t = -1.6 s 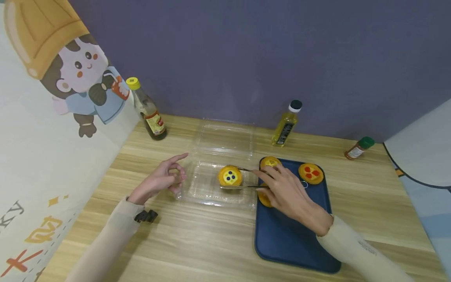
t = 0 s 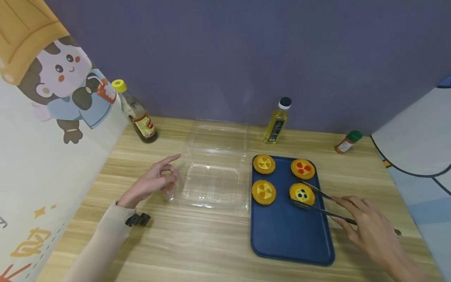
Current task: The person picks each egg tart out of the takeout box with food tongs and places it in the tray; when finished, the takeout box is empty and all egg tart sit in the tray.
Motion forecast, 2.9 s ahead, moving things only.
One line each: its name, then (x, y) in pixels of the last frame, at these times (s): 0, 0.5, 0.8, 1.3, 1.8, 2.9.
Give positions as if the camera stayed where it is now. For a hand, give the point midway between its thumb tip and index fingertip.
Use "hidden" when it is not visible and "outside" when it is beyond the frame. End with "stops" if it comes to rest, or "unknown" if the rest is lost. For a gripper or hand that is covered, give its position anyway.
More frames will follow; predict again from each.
metal food tongs: (333, 208) (335, 209) (335, 205) (338, 195) (350, 182) (346, 184)
right hand: (338, 212) (339, 213) (339, 211) (345, 201) (363, 189) (357, 192)

